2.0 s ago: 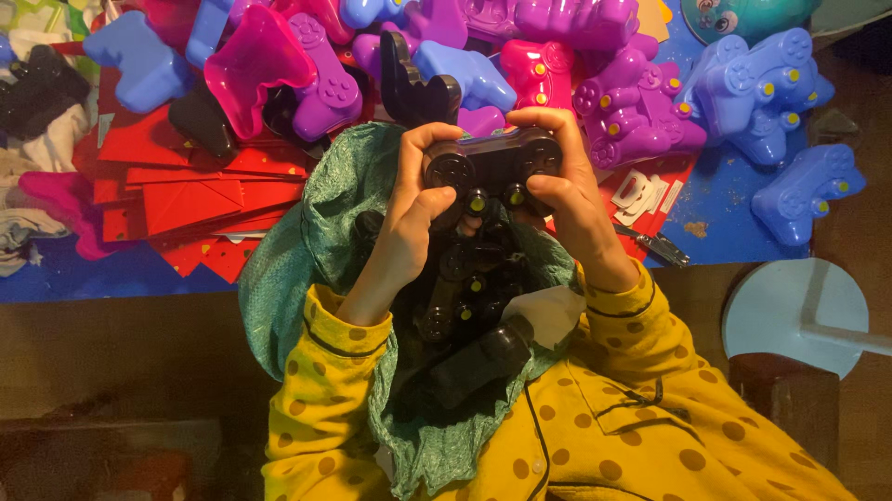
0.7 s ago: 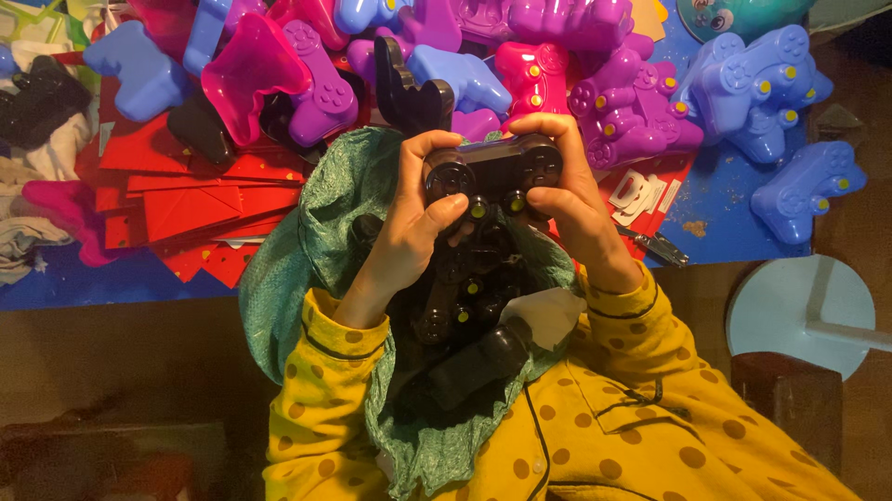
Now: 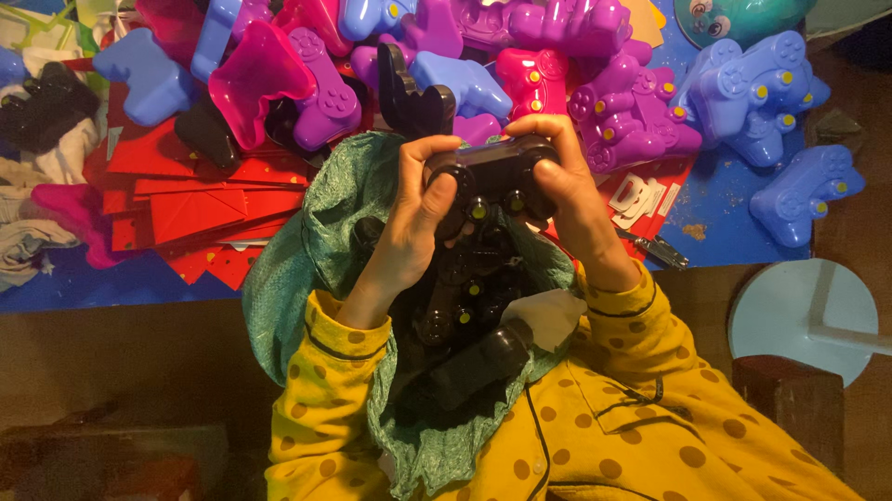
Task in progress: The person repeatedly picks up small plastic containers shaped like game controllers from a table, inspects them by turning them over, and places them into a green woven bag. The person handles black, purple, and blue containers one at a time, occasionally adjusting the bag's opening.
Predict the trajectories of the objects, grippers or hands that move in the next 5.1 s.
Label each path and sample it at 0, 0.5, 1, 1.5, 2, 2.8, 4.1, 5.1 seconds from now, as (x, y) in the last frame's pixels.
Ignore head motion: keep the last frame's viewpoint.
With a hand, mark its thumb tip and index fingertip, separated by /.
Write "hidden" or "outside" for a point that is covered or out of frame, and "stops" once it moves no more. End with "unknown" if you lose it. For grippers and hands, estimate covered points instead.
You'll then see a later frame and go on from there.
black controller-shaped container: (491, 177) (478, 206) (403, 235) (403, 235) hidden hidden hidden hidden
black controller-shaped container: (45, 107) (45, 107) (45, 107) (45, 107) (45, 107) (111, 84) (286, 225) (279, 225)
left hand: (450, 180)/(452, 146) (409, 195)/(386, 137) (331, 203)/(351, 181) (320, 224)/(310, 191) (147, 147)/(128, 129) (117, 118)/outside (246, 257)/(202, 218) (166, 194)/(163, 175)
right hand: (537, 168)/(518, 131) (511, 202)/(498, 159) (424, 271)/(401, 219) (402, 224)/(375, 174) (175, 186)/(118, 140) (172, 105)/(128, 23) (329, 232)/(299, 173) (329, 292)/(270, 266)

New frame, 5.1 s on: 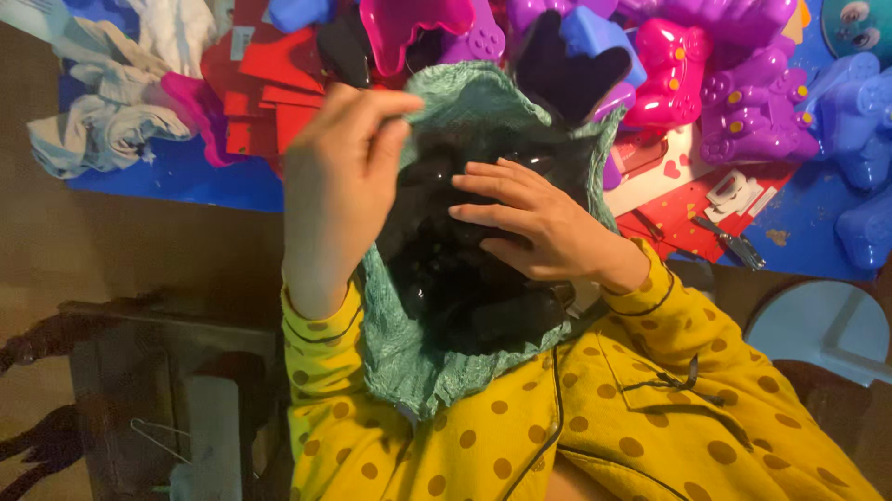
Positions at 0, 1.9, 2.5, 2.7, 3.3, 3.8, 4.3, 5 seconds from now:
black controller-shaped container base: hidden hidden hidden hidden hidden outside outside (715, 91)
black container half with shiny interior: (569, 70) outside (735, 1) stops
left hand: (400, 129)/(404, 111) outside outside (429, 4)/outside outside outside outside (463, 61)/outside
right hand: (491, 244)/(459, 211) outside outside (493, 46)/outside (588, 69)/(587, 20) outside (593, 6)/outside (737, 119)/(710, 75)

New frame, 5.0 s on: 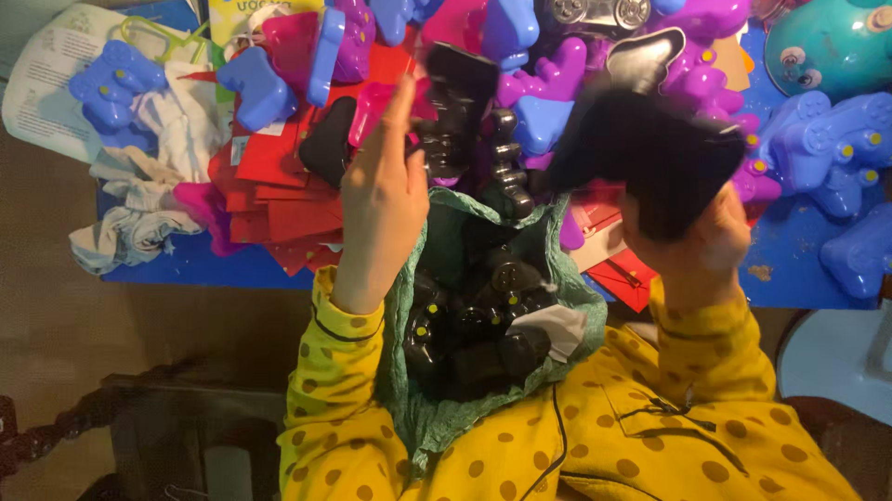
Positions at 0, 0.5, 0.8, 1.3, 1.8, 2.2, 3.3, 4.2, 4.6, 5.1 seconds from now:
black controller-shaped container lid: (453, 109) (493, 114) (496, 154) (420, 202) (507, 228) (493, 279) (529, 211) (523, 220) (524, 220) (519, 227)
black controller-shaped container base: (648, 153) (651, 153) (603, 118) (489, 169) (489, 225) (454, 266) (486, 200) (493, 206) (493, 209) (493, 217)
left hand: (423, 150)/(404, 80) (443, 160)/(451, 142) (444, 190)/(430, 172) (471, 241)/(468, 214) (514, 256)/(519, 227) (506, 294)/(495, 239) (521, 277)/(457, 169) (533, 293)/(472, 174) (532, 295)/(477, 173) (529, 297)/(485, 180)
right hand: (672, 176)/(642, 139) (694, 171)/(661, 142) (619, 189)/(621, 167) (519, 262)/(502, 245) (569, 252)/(531, 186) (505, 322)/(492, 236) (524, 266)/(541, 186) (531, 274)/(540, 190) (529, 275)/(539, 188) (525, 280)/(538, 190)

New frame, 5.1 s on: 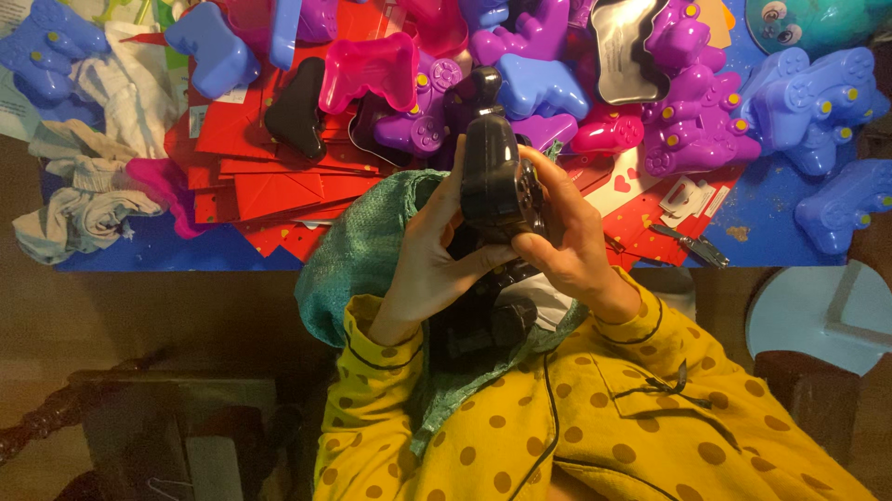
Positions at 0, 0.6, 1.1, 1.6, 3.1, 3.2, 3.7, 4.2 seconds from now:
green woven bag: (432, 299) (432, 299) (432, 299) (432, 299) (450, 295) (450, 295) (453, 295) (451, 303)
black controller-shaped container: (478, 95) (478, 95) (478, 95) (478, 95) (484, 132) (481, 132) (494, 157) (476, 174)
black controller-shaped container lid: (507, 181) (460, 197) (475, 210) (485, 186) hidden hidden hidden hidden
black controller-shaped container base: (478, 178) (453, 186) (476, 194) (485, 173) hidden hidden hidden hidden
left hand: (517, 257)/(468, 139) (465, 233)/(439, 159) (456, 246)/(430, 185) (466, 221)/(439, 168) (469, 231)/(462, 196) (468, 236)/(455, 191) (459, 221)/(427, 162) (453, 206)/(421, 152)
right hand: (512, 241)/(521, 149) (506, 244)/(541, 126) (522, 223)/(526, 171) (513, 225)/(514, 156) (486, 173)/(501, 89) (484, 191)/(490, 111) (567, 137)/(545, 136) (548, 155)/(521, 178)

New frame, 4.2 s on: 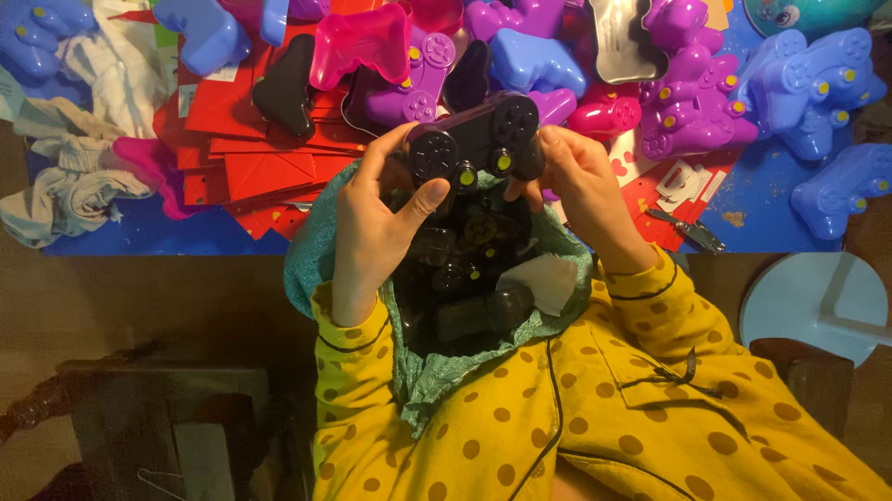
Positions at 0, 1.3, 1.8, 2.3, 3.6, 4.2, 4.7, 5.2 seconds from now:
green woven bag: (446, 285) (437, 260) (451, 256) (453, 252) (464, 254) stops
black controller-shaped container: (474, 146) (422, 237) (450, 189) (450, 189) hidden hidden hidden hidden
black controller-shaped container: hidden hidden hidden outside (560, 176) (568, 186) (557, 171) (554, 180)
left hand: (449, 182)/(416, 125) (287, 159)/(373, 99) (423, 178)/(416, 130) (451, 169)/(447, 117) (526, 213)/(513, 153) (550, 226)/(540, 167) (561, 209)/(514, 118) (495, 142)/(485, 121)
right hand: (551, 132)/(522, 158) (484, 229)/(460, 179) unknown

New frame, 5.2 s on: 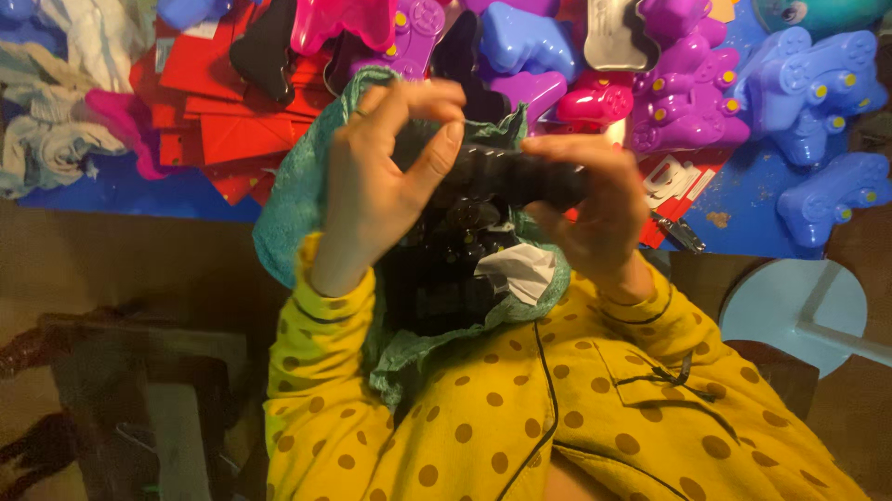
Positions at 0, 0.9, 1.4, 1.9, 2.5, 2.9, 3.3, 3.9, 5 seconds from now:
green woven bag: (415, 239) (407, 229) (412, 266) (463, 244) (460, 238) (455, 213) (458, 233) (399, 222) (457, 211)
black controller-shaped container: (509, 174) (407, 187) (407, 187) hidden hidden hidden hidden hidden hidden
left hand: (451, 132)/(442, 110) (462, 274)/(451, 231) (429, 243)/(419, 213) (304, 211)/(287, 202) (355, 215)/(329, 177) (527, 254)/(523, 200) (347, 220)/(323, 206) (313, 218)/(258, 180) (445, 149)/(393, 41)
right hand: (530, 204)/(564, 148) (522, 224)/(538, 191) (504, 248)/(507, 246) (667, 127)/(663, 133) (649, 118)/(646, 118) (652, 121)/(647, 120) (612, 158)/(612, 151) (488, 155)/(473, 141) (672, 133)/(687, 88)

